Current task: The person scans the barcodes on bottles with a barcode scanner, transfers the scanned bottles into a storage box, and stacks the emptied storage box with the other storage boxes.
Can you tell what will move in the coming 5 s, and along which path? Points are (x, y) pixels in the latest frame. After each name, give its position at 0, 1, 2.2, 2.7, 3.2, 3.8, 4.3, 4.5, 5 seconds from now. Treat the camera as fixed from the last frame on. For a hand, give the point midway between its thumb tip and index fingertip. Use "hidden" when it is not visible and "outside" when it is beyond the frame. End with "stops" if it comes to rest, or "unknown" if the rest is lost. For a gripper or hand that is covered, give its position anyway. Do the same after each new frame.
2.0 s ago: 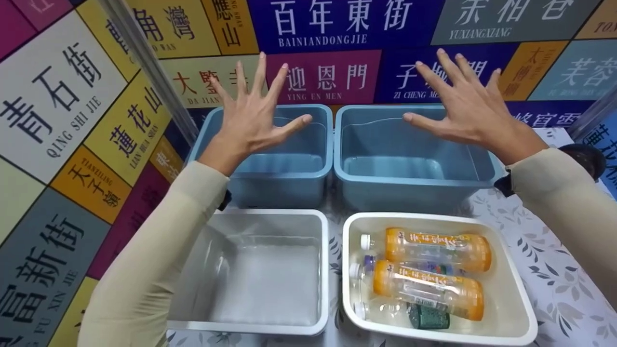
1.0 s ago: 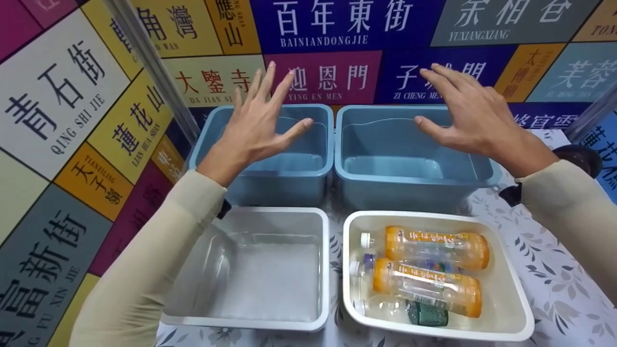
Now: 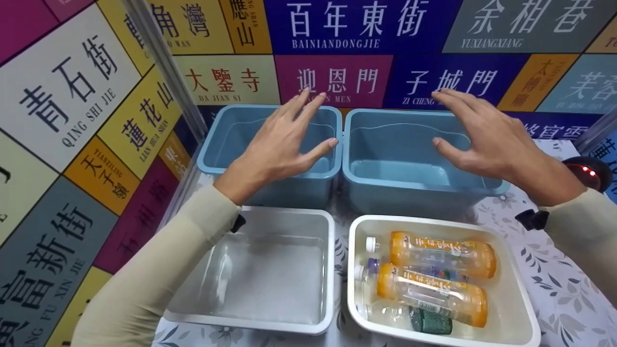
left hand: (336, 116) (353, 140) (375, 168) (379, 173) (381, 181) (382, 188) (383, 193) (383, 196) (381, 202)
right hand: (439, 114) (458, 146) (463, 170) (464, 180) (466, 191) (470, 198) (471, 208) (471, 214) (471, 220)

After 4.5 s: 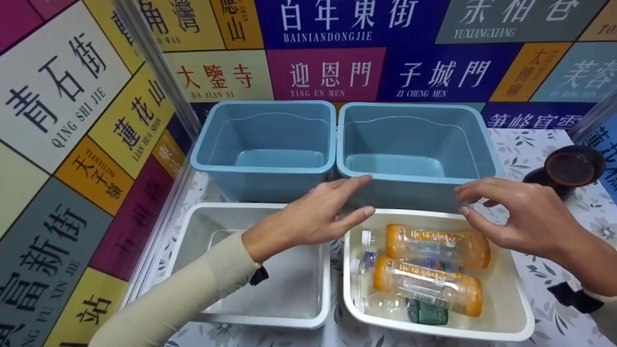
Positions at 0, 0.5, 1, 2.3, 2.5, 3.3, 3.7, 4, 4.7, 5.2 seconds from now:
left hand: (377, 189) (375, 196) (377, 201) (376, 213) stops
right hand: (465, 204) (465, 211) (465, 216) (466, 226) (465, 228) (448, 238) (441, 243) (438, 245) (434, 249) (433, 249)

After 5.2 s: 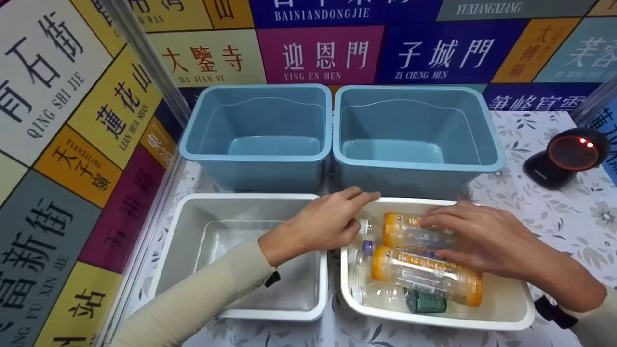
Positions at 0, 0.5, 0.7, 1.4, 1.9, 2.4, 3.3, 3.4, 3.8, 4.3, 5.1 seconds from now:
clear bottle with orange label and white cap: (428, 233) (432, 233) (435, 235) (450, 221) (470, 194) (488, 178) (524, 154) (528, 152) (545, 148) (556, 146) (566, 150)
right hand: (432, 237) (439, 237) (444, 238) (464, 225) (486, 201) (503, 184) (540, 159) (545, 157) (563, 153) (577, 153) (589, 155)

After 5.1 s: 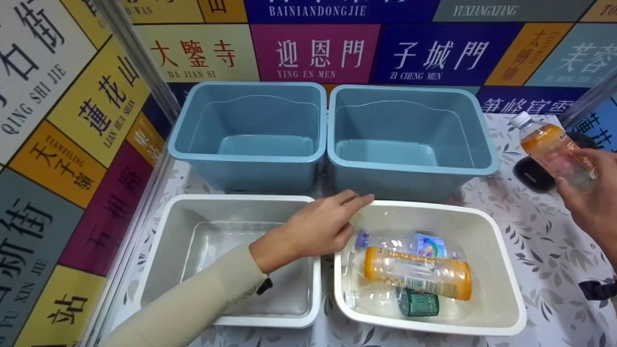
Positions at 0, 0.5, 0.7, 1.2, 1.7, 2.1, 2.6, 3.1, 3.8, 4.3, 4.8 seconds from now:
clear bottle with orange label and white cap: (556, 154) (555, 156) (554, 156) (544, 154) (537, 147) (528, 140) (514, 134) (497, 127) (478, 121) (464, 114) (452, 110)
right hand: (579, 159) (578, 161) (575, 161) (568, 158) (559, 149) (551, 144) (539, 140) (518, 131) (498, 124) (481, 117) (469, 115)

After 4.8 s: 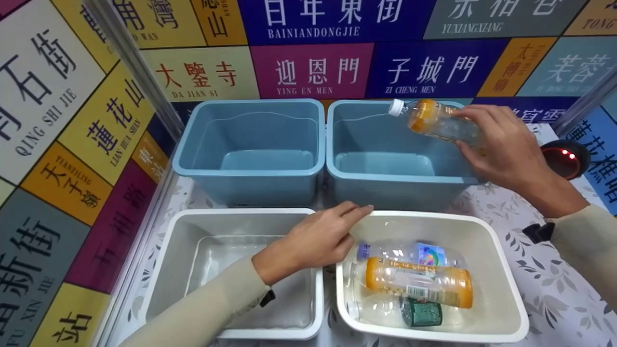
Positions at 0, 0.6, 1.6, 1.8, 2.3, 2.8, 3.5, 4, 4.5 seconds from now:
clear bottle with orange label and white cap: (443, 122) (432, 121) (415, 128) (412, 133) (402, 135) (395, 164) stops
right hand: (461, 126) (445, 123) (427, 129) (424, 132) (416, 136) (414, 138) (414, 141) (414, 144) (414, 150)

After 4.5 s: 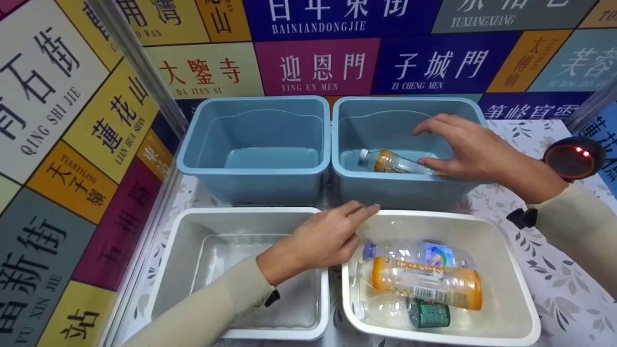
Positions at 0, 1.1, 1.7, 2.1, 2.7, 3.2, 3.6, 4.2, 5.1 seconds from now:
right hand: (422, 147) (427, 169) (425, 186) (424, 203) (418, 231) (414, 250) (412, 271) (412, 279) (414, 278)

